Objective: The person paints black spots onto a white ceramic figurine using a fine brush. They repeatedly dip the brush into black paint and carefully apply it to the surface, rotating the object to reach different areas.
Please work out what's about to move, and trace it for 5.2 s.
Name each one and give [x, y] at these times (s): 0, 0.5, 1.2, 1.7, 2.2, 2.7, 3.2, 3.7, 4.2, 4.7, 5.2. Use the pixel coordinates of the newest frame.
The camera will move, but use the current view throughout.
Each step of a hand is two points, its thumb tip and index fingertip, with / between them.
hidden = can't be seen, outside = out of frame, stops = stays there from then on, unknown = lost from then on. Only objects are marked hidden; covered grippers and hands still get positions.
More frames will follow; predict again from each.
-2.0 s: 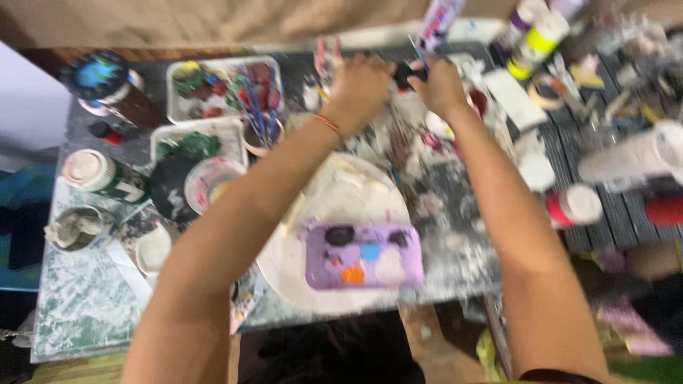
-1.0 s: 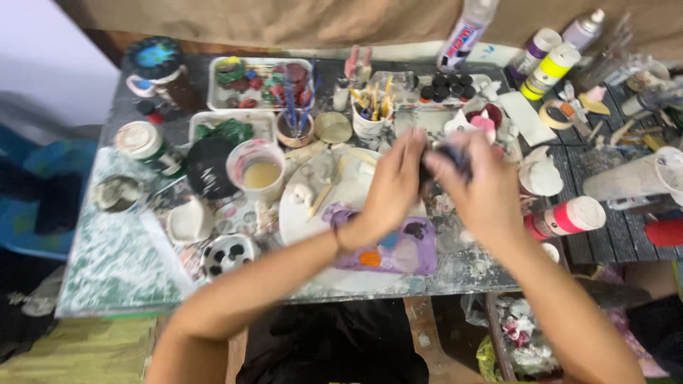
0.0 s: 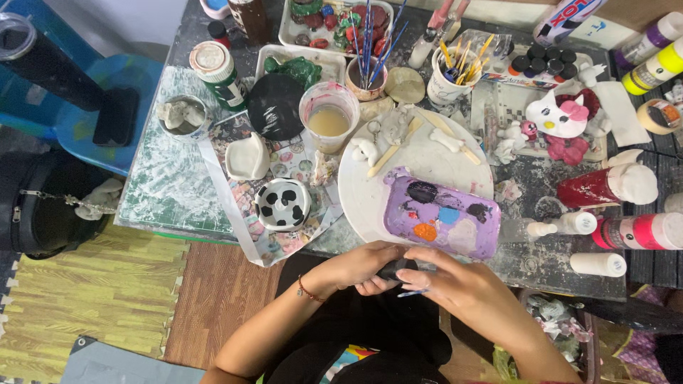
small black paint jar: [388, 271] [393, 254] [393, 258] [409, 258] [413, 263] [411, 262] [413, 264] [413, 263] stops
black paint jar lid: [403, 267] [406, 252] [452, 184] stops
fine blue paintbrush: [416, 292] [420, 251] [462, 297] [499, 336] [478, 329] [478, 297] [484, 300] [483, 298] [482, 301] [474, 281] [462, 275]
left hand: [398, 252]/[406, 268] [390, 226]/[395, 238] [402, 264]/[408, 245] [411, 264]/[414, 245] [415, 270]/[417, 248] [410, 270]/[416, 249] [412, 272]/[418, 251] stops
right hand: [421, 292]/[406, 275] [400, 268]/[410, 238] [512, 202]/[496, 200] [539, 370]/[501, 321] [474, 330]/[455, 292] [530, 322]/[487, 292] [507, 305]/[471, 285] [521, 307]/[483, 290] [502, 308]/[473, 288] [505, 280]/[471, 277] [493, 266]/[464, 270]

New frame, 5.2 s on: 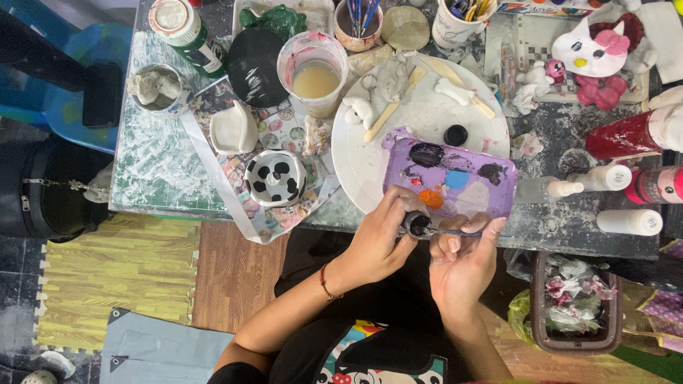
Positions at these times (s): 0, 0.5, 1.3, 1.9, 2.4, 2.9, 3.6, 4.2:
small black paint jar: [417, 224] [370, 182] [375, 182] stops
fine blue paintbrush: [470, 235] [485, 210] [480, 203] [479, 203] [474, 196] [474, 196] [473, 184] [474, 183]
left hand: [415, 233]/[422, 210] [378, 193]/[373, 173] [381, 193]/[376, 173] stops
right hand: [505, 223]/[472, 230] [475, 196]/[478, 198] [464, 186]/[469, 189] [469, 187]/[474, 189] [462, 187]/[468, 187] [459, 180]/[461, 182] [460, 173]/[464, 176] [460, 171]/[464, 175]

